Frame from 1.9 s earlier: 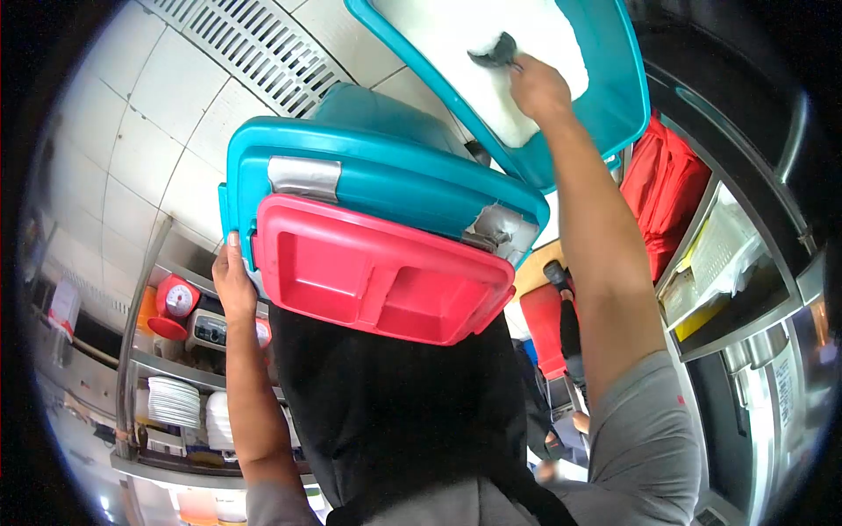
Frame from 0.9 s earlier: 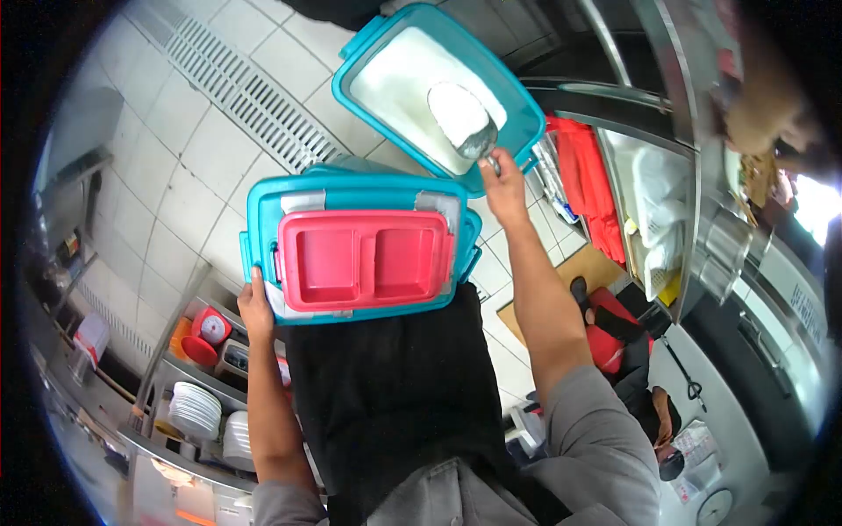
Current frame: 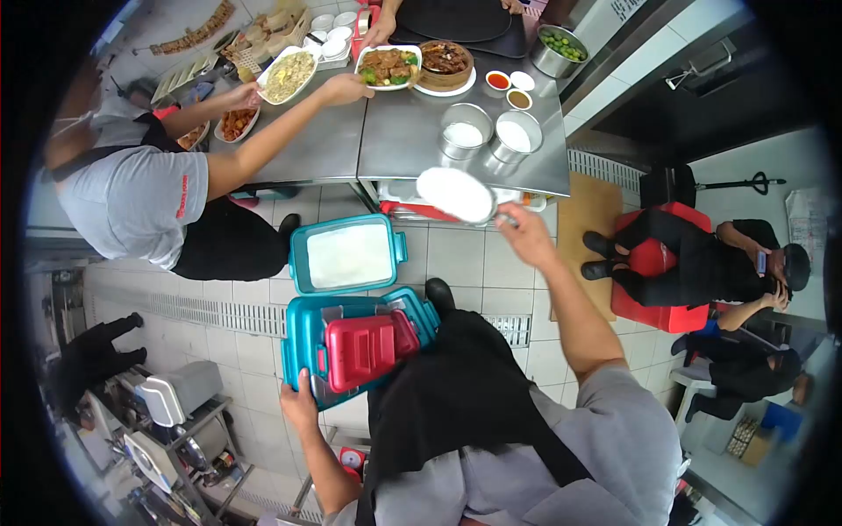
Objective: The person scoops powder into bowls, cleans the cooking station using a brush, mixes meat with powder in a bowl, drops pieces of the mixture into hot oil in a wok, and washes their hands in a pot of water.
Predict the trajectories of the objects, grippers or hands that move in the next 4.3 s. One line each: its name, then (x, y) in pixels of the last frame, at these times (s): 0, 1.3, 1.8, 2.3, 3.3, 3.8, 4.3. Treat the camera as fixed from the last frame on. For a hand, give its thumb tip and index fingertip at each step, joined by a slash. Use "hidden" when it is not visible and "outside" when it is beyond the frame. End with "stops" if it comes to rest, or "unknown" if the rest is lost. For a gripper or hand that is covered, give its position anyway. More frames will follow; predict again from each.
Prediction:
metal scoop: (460, 196) (418, 210) (323, 276) hidden hidden hidden hidden
teal bin lid with pink insert: (353, 348) (312, 375) (318, 358) (330, 274) (331, 264) (328, 265) (317, 270)
teal plastic powder bin: (345, 254) (345, 254) (345, 254) hidden hidden hidden (356, 304)
left hand: (303, 371)/(299, 383) (309, 405)/(305, 423) (278, 406)/(288, 409) (291, 290)/(285, 301) (295, 273)/(288, 276) (296, 282)/(289, 288) (302, 304)/(304, 311)
right hand: (496, 222)/(496, 211) (466, 207)/(463, 197) (382, 294)/(393, 284) (388, 246)/(398, 245) (382, 247)/(392, 247) (375, 243)/(385, 242) (344, 226)/(352, 213)

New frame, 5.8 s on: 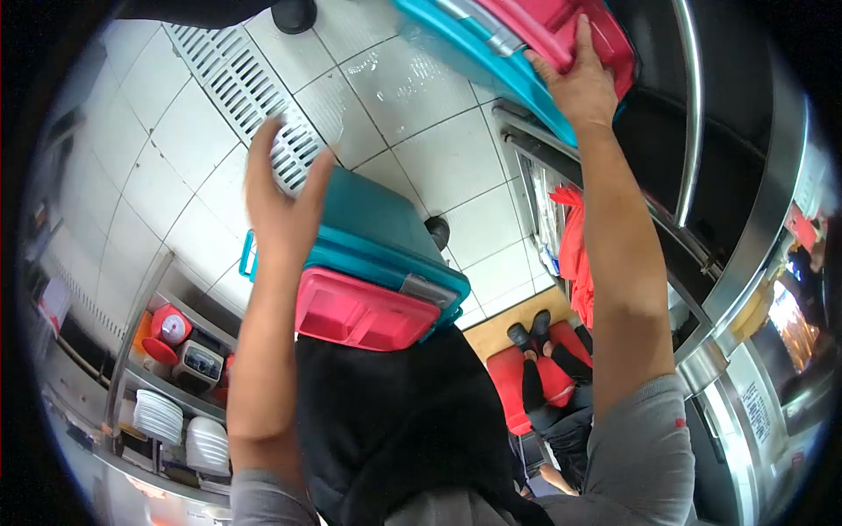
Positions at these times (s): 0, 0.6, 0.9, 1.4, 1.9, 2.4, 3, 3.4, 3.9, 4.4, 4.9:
teal bin lid with pink insert: (553, 36) (608, 50) (628, 42) (644, 89) (644, 89) hidden hidden hidden hidden hidden hidden
teal plastic powder bin: (471, 57) (532, 62) (556, 65) (567, 76) hidden hidden hidden hidden hidden hidden hidden
teal storage bin with pink-topped lid: (370, 263) (361, 268) (358, 264) (358, 217) (430, 123) (464, 76) (480, 59) (458, 52) (481, 49) (511, 49) (545, 50)
left hand: (326, 152)/(275, 123) (265, 263)/(240, 256) (263, 256)/(239, 250) (275, 151)/(237, 156) (305, 96)/(283, 129) outside/(325, 8) outside outside outside outside outside
right hand: (525, 60)/(582, 20) (603, 68)/(637, 57) (621, 51)/(652, 62) (469, 227)/(502, 226) (474, 154)/(513, 113) (522, 86)/(556, 80) (517, 75)/(553, 72) (530, 61)/(563, 61) (542, 55)/(565, 63) (565, 67)/(582, 81) (616, 132)/(621, 132)

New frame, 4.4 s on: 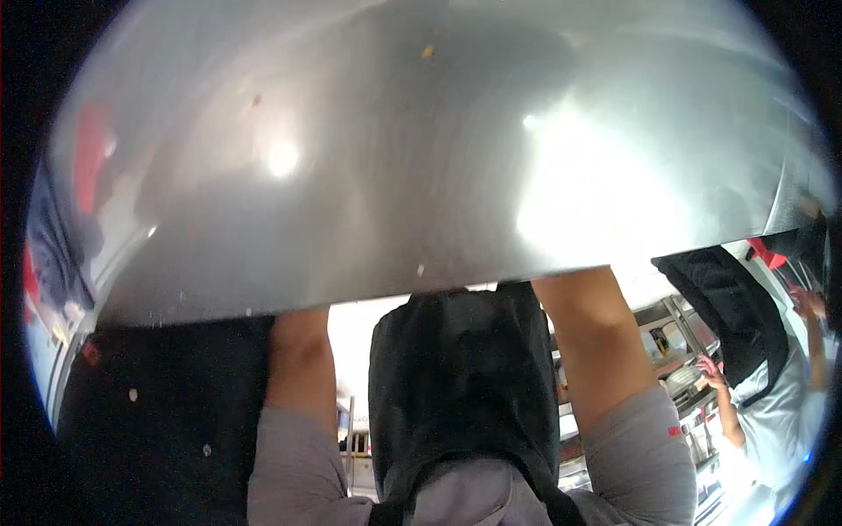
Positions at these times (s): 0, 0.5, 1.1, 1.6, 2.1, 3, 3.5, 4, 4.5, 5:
teal storage bin with pink-topped lid: (406, 156) (408, 143) (398, 116) (398, 116) (398, 116) hidden hidden hidden hidden hidden
steel bowl of off-white powder: hidden hidden hidden (741, 364) outside (378, 522) (389, 517) (383, 518) (376, 517) (346, 513)
steel bowl of bright white powder: hidden hidden hidden (811, 329) outside outside outside (378, 524) (371, 519) (334, 516)
left hand: (304, 206)/(284, 196) (356, 171)/(324, 160) (601, 354)/(589, 336) (507, 431)/(489, 420) outside outside/(380, 523) (392, 523)/(393, 521) (382, 521)/(383, 521) (375, 519)/(375, 518) (341, 515)/(340, 514)
right hand: (427, 133)/(446, 98) (491, 158)/(501, 113) unknown

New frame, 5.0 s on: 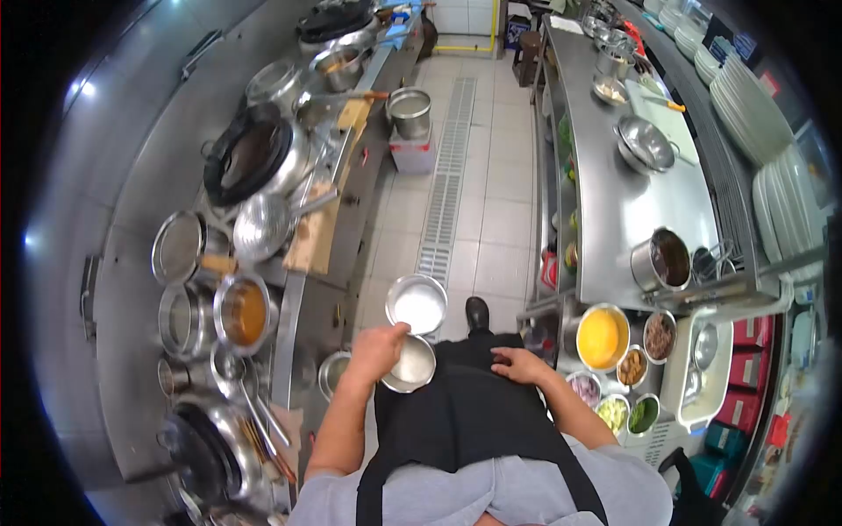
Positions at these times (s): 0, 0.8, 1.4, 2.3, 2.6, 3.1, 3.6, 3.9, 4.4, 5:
steel bowl of off-white powder: (408, 363) (433, 125) (462, 34) outside outside outside stops
steel bowl of bright white powder: (417, 305) (432, 103) (470, 24) outside outside outside stops
long steel ladle with wooden handle: hidden hidden (404, 1) (404, 1) (404, 1) (404, 1) (404, 1) (404, 1) outside (312, 30)
left hand: (404, 336)/(406, 330) (431, 105)/(432, 103) (463, 22)/(464, 22) outside outside outside outside outside (416, 12)/(415, 14) (470, 48)/(476, 53)
right hand: (493, 367)/(492, 349) (514, 146)/(516, 146) (542, 153)/(541, 159) outside outside outside outside outside outside (330, 26)/(330, 27)

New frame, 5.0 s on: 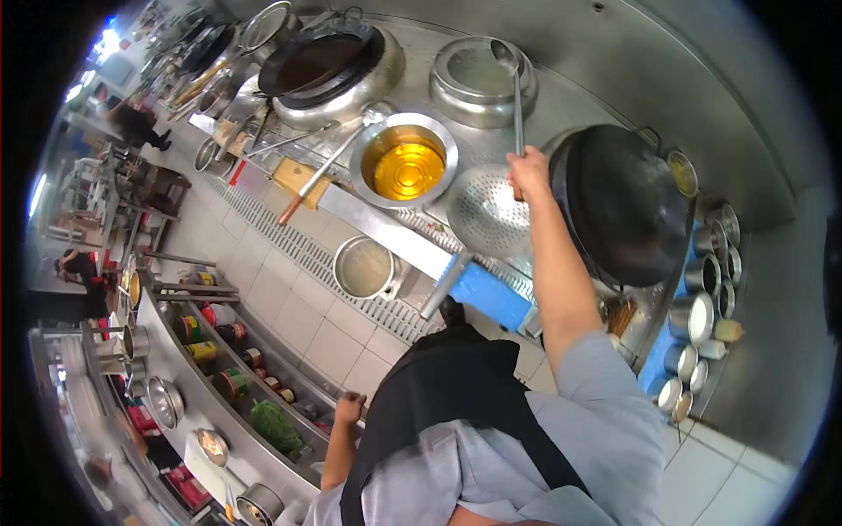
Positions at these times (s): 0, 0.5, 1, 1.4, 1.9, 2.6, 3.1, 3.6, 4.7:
long steel ladle with wooden handle: (518, 118) (464, 49) (579, 131) (651, 358) (615, 246) (519, 82) (522, 90) (540, 88) (562, 97)
left hand: (364, 396)/(359, 397) (377, 408)/(373, 409) (354, 384)/(350, 384) (348, 369)/(345, 366) (349, 387)/(346, 385) (358, 402)/(357, 404) (362, 361)/(361, 364) (367, 367)/(364, 370) (376, 392)/(373, 392)
right hand: (510, 157)/(513, 158) (457, 50)/(463, 54) (556, 167)/(562, 162) (607, 379)/(610, 375) (582, 287)/(587, 274) (514, 98)/(507, 97) (501, 126)/(504, 122) (521, 98)/(519, 101) (552, 91)/(557, 97)

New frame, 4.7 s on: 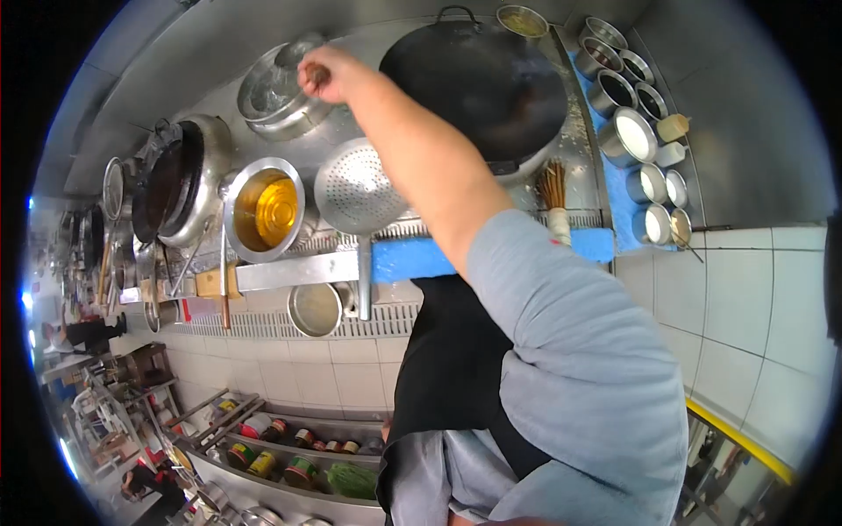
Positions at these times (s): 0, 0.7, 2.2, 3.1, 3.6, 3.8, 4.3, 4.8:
long steel ladle with wooden handle: (309, 62) (601, 46) (619, 209) (618, 200) stops
bamboo wok brush: (555, 203) (555, 203) (563, 228) (587, 208) (562, 189) (597, 196) (577, 209) (584, 207)
dark blue folded cloth: (498, 241) (498, 241) (498, 241) (498, 241) (517, 214) (507, 226) (508, 255) (512, 251)
left hand: (391, 401)/(391, 402) (445, 339)/(442, 340) (577, 256)/(566, 242) (528, 234)/(509, 220) (513, 212)/(511, 205) (509, 240)/(511, 222) (519, 265)/(511, 250) (507, 267)/(502, 247)
right hand: (300, 65)/(309, 65) (590, 34)/(594, 39) (611, 264)/(620, 236) (626, 209)/(600, 204) (613, 200)/(586, 184) (631, 200)/(603, 189) (612, 205)/(589, 205) (601, 239)/(600, 211)

